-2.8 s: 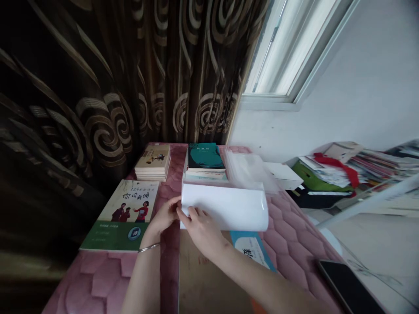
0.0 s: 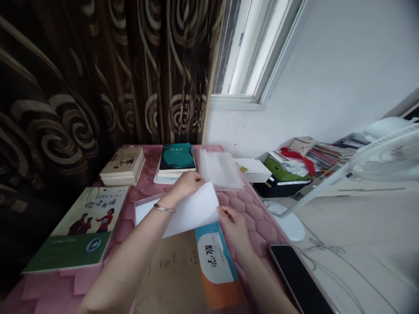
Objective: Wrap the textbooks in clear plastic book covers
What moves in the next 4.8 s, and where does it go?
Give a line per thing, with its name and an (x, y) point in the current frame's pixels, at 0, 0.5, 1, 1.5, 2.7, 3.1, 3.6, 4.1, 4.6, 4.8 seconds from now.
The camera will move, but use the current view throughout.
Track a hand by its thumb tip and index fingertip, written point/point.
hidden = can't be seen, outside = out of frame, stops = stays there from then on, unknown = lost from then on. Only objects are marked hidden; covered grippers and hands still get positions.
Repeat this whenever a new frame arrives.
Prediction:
left hand: (203, 182)/(204, 189) (204, 183)/(205, 189) (202, 183)/(209, 184) (210, 180)/(216, 178) (140, 197)/(141, 200) (144, 216)/(145, 214) (145, 226)/(151, 215) (146, 225)/(155, 206) (146, 214)/(154, 199) (148, 225)/(155, 197)
right hand: (218, 208)/(215, 210) (217, 209)/(214, 212) (219, 209)/(216, 212) (220, 210)/(216, 211) (222, 211)/(219, 214) (220, 211)/(220, 212) (194, 218)/(197, 210) (163, 234)/(157, 220) (158, 234)/(154, 223) (154, 231)/(145, 224)

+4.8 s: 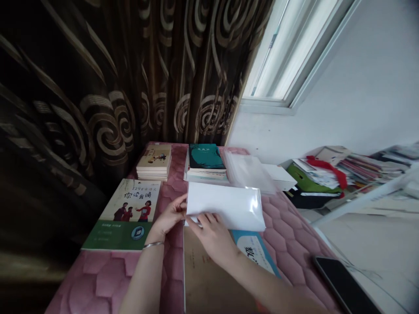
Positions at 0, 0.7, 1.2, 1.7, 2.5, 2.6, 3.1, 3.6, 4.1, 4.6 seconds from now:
clear plastic book cover: (225, 207) (227, 207) (227, 207) (223, 205) (221, 206) (219, 205) (223, 202) (220, 201) stops
left hand: (192, 219)/(193, 193) (192, 215)/(195, 196) (192, 215)/(194, 206) (183, 202)/(186, 210) (191, 204)/(192, 207) (191, 204)/(191, 206) (193, 197)/(189, 198) (239, 182)/(240, 177) stops
right hand: (197, 225)/(187, 218) (188, 215)/(183, 213) (188, 214)/(182, 211) (182, 218)/(182, 216) (269, 227)/(269, 218) (262, 226)/(260, 219) (262, 213)/(258, 216) (261, 210)/(256, 212) (266, 217)/(260, 216) (263, 210)/(265, 213)

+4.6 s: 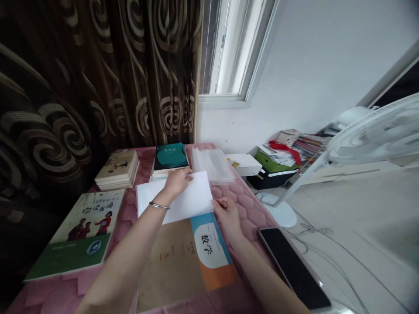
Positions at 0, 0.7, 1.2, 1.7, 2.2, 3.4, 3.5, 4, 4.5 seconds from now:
left hand: (190, 177)/(193, 174) (191, 180)/(197, 171) (193, 182)/(198, 173) (191, 179)/(193, 169) (140, 193)/(139, 192) (159, 207)/(161, 200) (172, 211)/(173, 204) (177, 212)/(172, 202) (178, 204)/(168, 195)
right hand: (213, 200)/(217, 203) (211, 199)/(210, 201) (212, 199)/(210, 203) (209, 189)/(208, 193) (202, 184)/(202, 188) (201, 191)/(201, 194) (201, 192)/(202, 194) (202, 192)/(205, 193) (204, 193)/(207, 192)

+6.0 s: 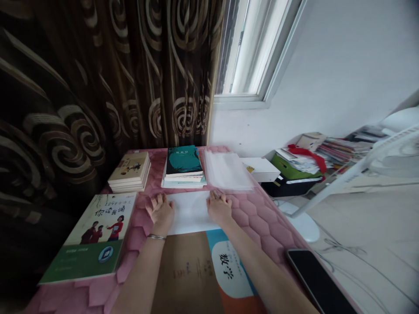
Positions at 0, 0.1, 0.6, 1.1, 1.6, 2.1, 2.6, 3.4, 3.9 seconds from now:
blue math textbook: (198, 249) (197, 249) (197, 253) (200, 252) (199, 248) (200, 249) (200, 252) (195, 251) (187, 254)
left hand: (169, 202)/(164, 195) (168, 202)/(163, 195) (164, 217)/(168, 207) (167, 233)/(167, 221) (167, 234)/(166, 222) (166, 233)/(166, 221) (166, 231)/(166, 221) (233, 235)/(225, 218) (236, 238)/(225, 224)
right hand: (209, 199)/(211, 192) (209, 199)/(212, 191) (209, 200)/(211, 193) (196, 208)/(190, 199) (172, 213)/(160, 209) (168, 204)/(161, 197) (217, 210)/(210, 208) (227, 210)/(213, 207) (229, 220)/(215, 214)

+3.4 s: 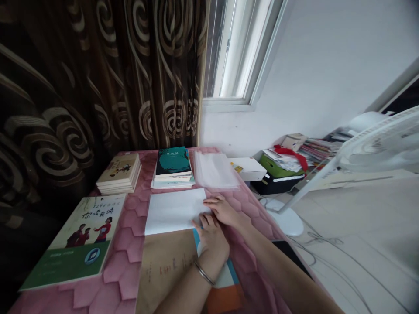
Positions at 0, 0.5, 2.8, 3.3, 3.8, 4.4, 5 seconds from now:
blue math textbook: (183, 249) (176, 252) hidden (180, 250) (180, 235) (181, 234) (184, 253)
clear plastic book cover: (179, 211) (176, 213) hidden (180, 211) (175, 198) (176, 198) (184, 227)
right hand: (214, 208)/(202, 206) (216, 217)/(203, 213) unknown

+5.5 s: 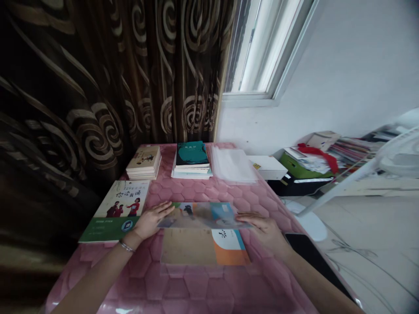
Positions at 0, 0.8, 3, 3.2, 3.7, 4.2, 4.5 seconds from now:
clear plastic book cover: (203, 217) (201, 218) (201, 227) stops
left hand: (163, 218)/(175, 208) (172, 215)/(178, 202) (180, 218)/(175, 208) (178, 214)/(175, 207) (190, 222)/(181, 207) (213, 225)/(204, 208) (192, 216)/(183, 203)
right hand: (246, 221)/(236, 220) (250, 224)/(240, 224) (220, 211)/(215, 202) (222, 213)/(216, 204) (224, 217)/(218, 205) stops

